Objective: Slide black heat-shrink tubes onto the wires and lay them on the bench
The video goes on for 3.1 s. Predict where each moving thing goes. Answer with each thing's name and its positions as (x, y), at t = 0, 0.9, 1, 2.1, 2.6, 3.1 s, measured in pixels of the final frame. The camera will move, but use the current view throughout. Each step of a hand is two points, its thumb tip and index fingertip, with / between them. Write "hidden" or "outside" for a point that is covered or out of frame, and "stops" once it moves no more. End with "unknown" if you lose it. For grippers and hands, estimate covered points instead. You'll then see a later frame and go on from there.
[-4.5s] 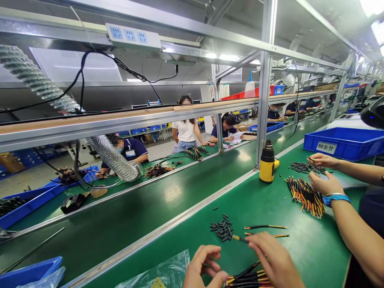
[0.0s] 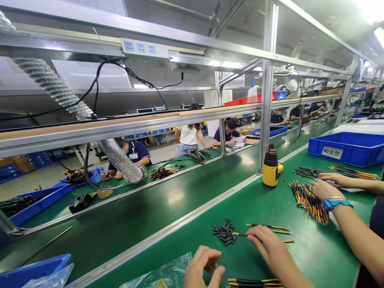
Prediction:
black-sleeved orange wire: (252, 236) (271, 240) stops
black-sleeved orange wire: hidden hidden hidden (259, 257) (253, 261) (250, 265)
short black heat-shrink tube: hidden hidden hidden (228, 246) (228, 252) (228, 257)
left hand: (224, 266)/(223, 255) (226, 219)/(227, 219) (226, 219)/(227, 219) (234, 254)/(231, 242) (234, 261)/(230, 249) (228, 257)/(234, 256)
right hand: (250, 236)/(246, 236) (265, 218)/(261, 209) (271, 211)/(266, 203) (252, 254)/(252, 253) unknown

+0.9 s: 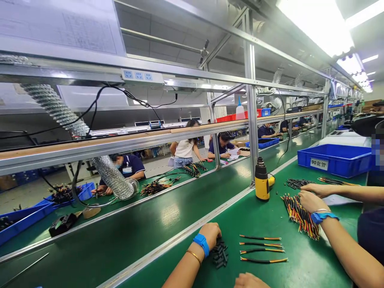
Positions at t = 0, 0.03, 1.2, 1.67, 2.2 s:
black-sleeved orange wire: hidden hidden (249, 281) (244, 286) outside
short black heat-shrink tube: hidden hidden (218, 270) (218, 277) (219, 282)
left hand: (220, 238)/(221, 238) (220, 238)/(221, 238) (224, 278)/(221, 264) (224, 287)/(220, 272) (218, 283)/(224, 281)
right hand: (256, 236)/(252, 226) (261, 227)/(256, 219) (242, 278)/(243, 277) unknown

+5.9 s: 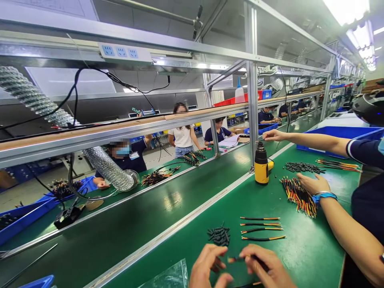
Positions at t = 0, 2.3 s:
black-sleeved orange wire: (247, 259) (257, 221)
left hand: (222, 259)/(224, 248) (204, 275)/(215, 270)
right hand: (247, 254)/(241, 256) (226, 268)/(219, 264)

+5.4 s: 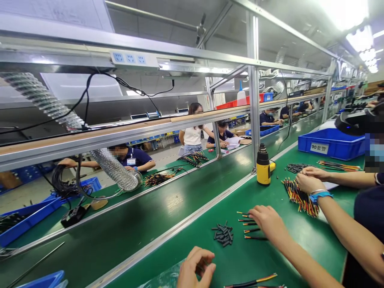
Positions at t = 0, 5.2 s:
black-sleeved orange wire: (251, 282) (257, 218)
right hand: (249, 213)/(249, 217) (254, 207)/(251, 207)

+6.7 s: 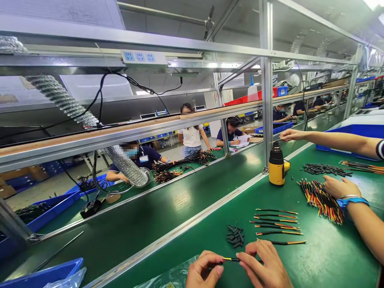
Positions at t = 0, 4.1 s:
black-sleeved orange wire: (240, 260) (273, 223)
right hand: (246, 259)/(239, 257) (269, 224)/(266, 227)

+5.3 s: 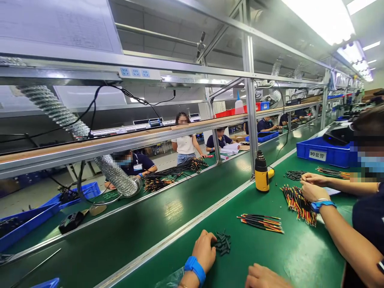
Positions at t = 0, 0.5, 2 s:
left hand: (211, 252)/(216, 244) (211, 253)/(217, 249) (209, 262)/(216, 263)
right hand: outside (302, 165)/(307, 183) (233, 267)/(228, 265)

